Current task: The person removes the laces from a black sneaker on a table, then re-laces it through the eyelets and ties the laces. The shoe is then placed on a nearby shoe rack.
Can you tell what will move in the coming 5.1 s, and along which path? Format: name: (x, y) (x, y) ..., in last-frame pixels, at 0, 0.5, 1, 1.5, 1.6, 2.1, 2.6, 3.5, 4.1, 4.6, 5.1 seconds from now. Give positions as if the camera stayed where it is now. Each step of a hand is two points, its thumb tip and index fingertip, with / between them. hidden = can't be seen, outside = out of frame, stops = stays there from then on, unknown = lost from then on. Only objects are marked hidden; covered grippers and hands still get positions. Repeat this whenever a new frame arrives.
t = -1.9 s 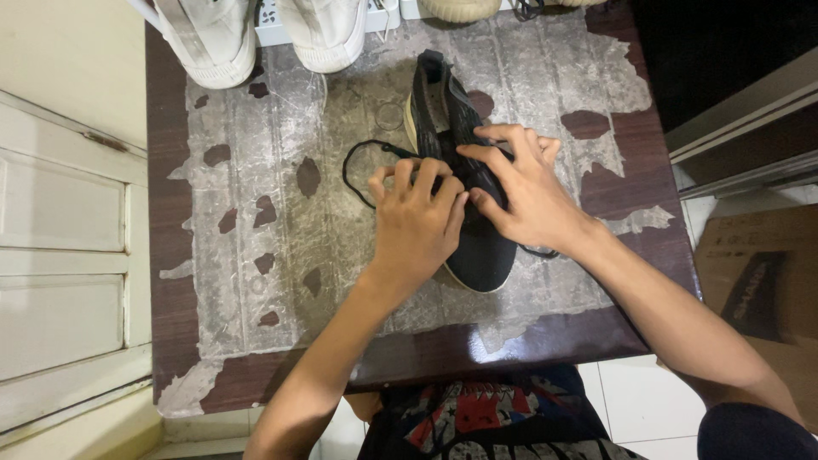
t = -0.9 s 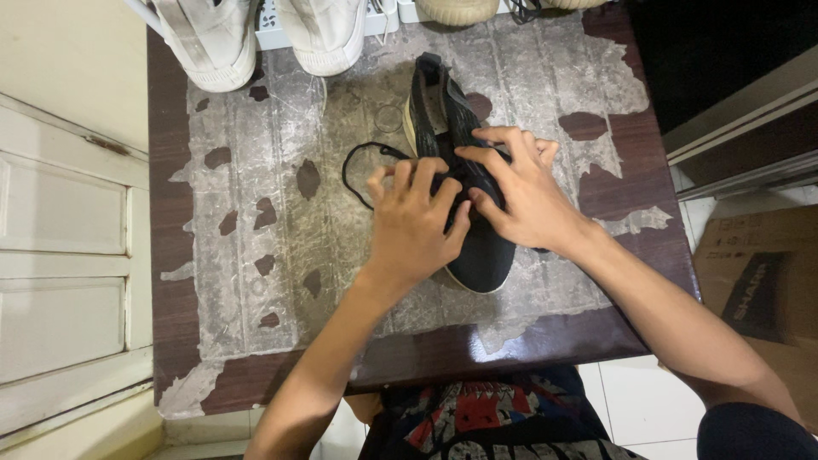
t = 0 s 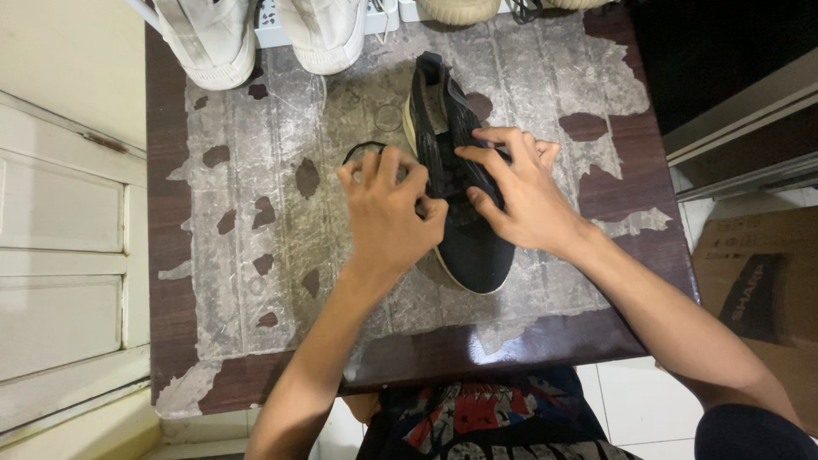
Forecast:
left hand: (427, 197)/(422, 187) (460, 198)/(449, 181) (456, 197)/(446, 186) (429, 181)/(421, 175) (420, 174)/(410, 172) (450, 193)/(447, 162) (459, 192)/(451, 188) (441, 201)/(442, 181) (458, 198)/(450, 188) (434, 203)/(426, 195) (458, 197)/(448, 188)

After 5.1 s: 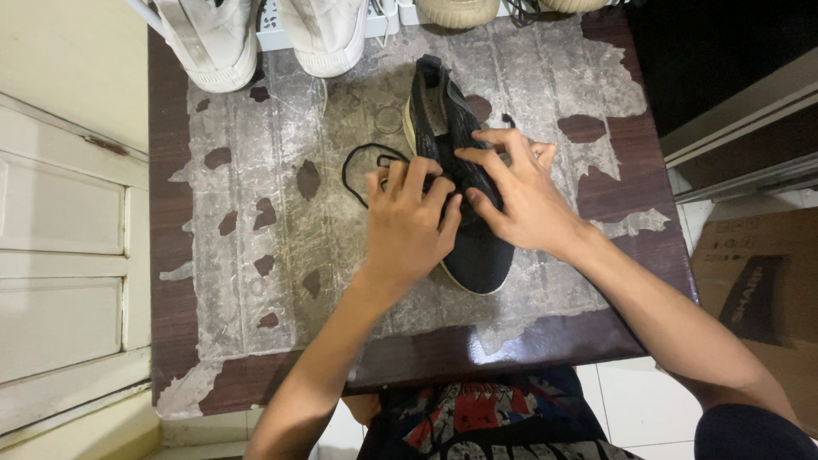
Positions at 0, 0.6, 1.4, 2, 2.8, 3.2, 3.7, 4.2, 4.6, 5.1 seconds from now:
left hand: (458, 198)/(448, 189) (426, 186)/(417, 183) (463, 207)/(453, 187) (450, 198)/(443, 193) (460, 198)/(454, 184) (453, 207)/(448, 192) (462, 199)/(450, 189) (453, 206)/(449, 193) (453, 207)/(447, 191) (461, 201)/(457, 184)
right hand: (471, 197)/(461, 154) (472, 197)/(462, 153) (472, 202)/(475, 133) stops

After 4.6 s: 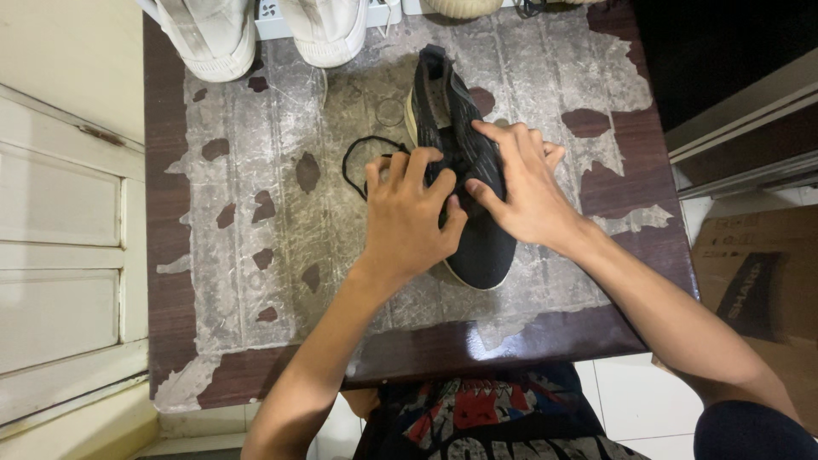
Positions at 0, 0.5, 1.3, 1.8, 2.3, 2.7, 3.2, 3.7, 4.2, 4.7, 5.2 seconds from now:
black shoelace: (455, 181) (455, 180) (455, 183) (455, 184) (454, 184) (456, 185) (437, 187) (454, 187) stops
left hand: (456, 201)/(449, 185) (463, 195)/(459, 178) (464, 200)/(448, 186) (455, 197)/(445, 192) (461, 199)/(445, 189) (457, 195)/(447, 189) (393, 163)/(392, 151) (438, 190)/(443, 166) (434, 193)/(435, 165) (438, 207)/(435, 156) (437, 213)/(435, 154)
right hand: (472, 191)/(478, 124) (471, 190)/(477, 124) (472, 191)/(477, 125) (472, 191)/(478, 125) (473, 187)/(479, 126) (472, 188)/(480, 126) (474, 186)/(483, 124) (464, 200)/(466, 189) (481, 208)/(482, 198) (464, 198)/(464, 189) (488, 206)/(487, 202)

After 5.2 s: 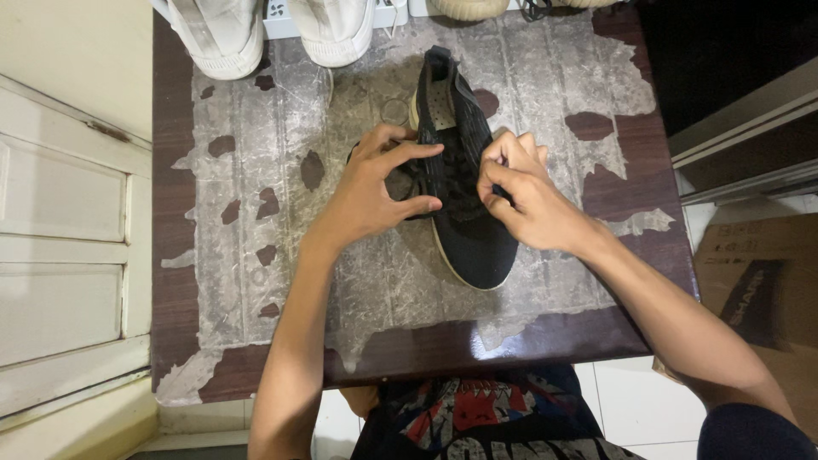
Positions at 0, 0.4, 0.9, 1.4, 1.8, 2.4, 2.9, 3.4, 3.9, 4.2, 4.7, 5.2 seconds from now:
black shoelace: (460, 189) (458, 186) (459, 188) (453, 185) (453, 181) (455, 179) (453, 181) (454, 173) (458, 172) (460, 178) stops
right hand: (491, 205)/(490, 200) (463, 206)/(470, 191) (484, 201)/(487, 196) (461, 197)/(469, 191) (459, 196)/(467, 187) (462, 197)/(468, 186) (458, 192)/(467, 187) (459, 192)/(461, 180) (458, 191)/(462, 178) (469, 191)/(471, 182) (460, 199)/(468, 192) (490, 211)/(480, 186)

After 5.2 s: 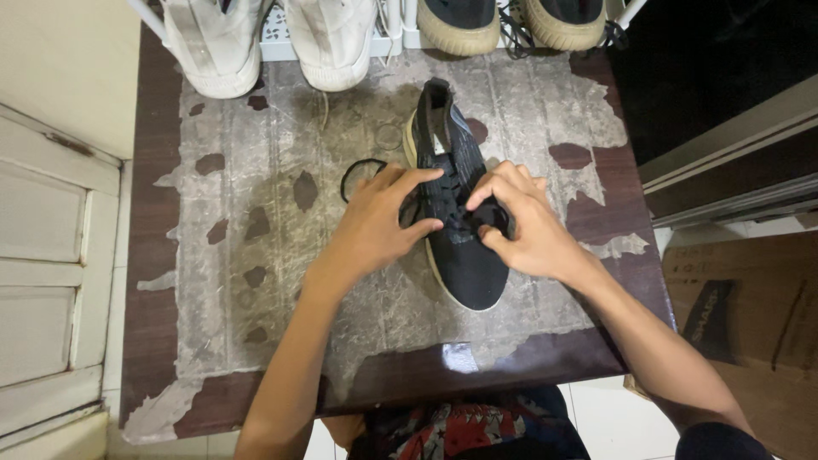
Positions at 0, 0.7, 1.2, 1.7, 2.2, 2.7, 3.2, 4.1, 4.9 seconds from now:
right hand: (486, 235)/(477, 210) (486, 233)/(490, 225) (461, 231)/(466, 219) (465, 225)/(470, 219) (488, 229)/(493, 224) (469, 226)/(470, 219) (492, 235)/(489, 221) (498, 218)/(496, 207) (497, 218)/(506, 218)

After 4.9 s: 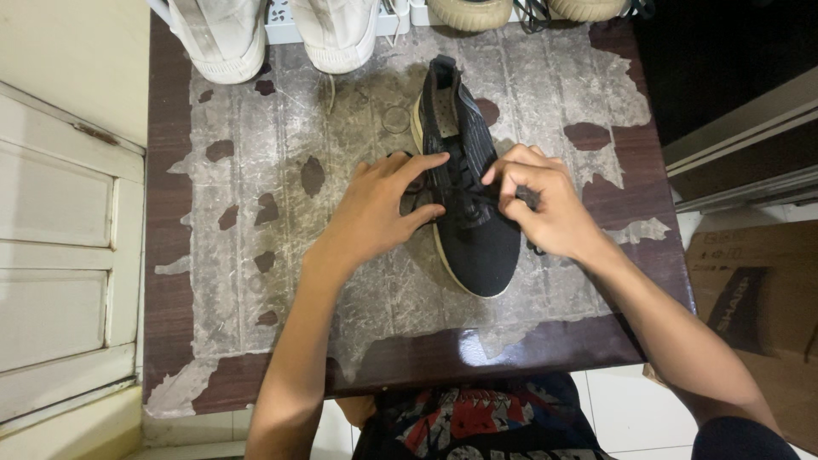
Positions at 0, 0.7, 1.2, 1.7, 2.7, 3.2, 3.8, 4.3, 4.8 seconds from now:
right hand: (505, 202)/(514, 202) (476, 205)/(480, 201) (481, 199)/(489, 186) (480, 203)/(490, 200) (499, 206)/(490, 197) (488, 206)/(493, 204) (479, 202)/(481, 192) (496, 210)/(502, 208) (505, 215)/(513, 216)

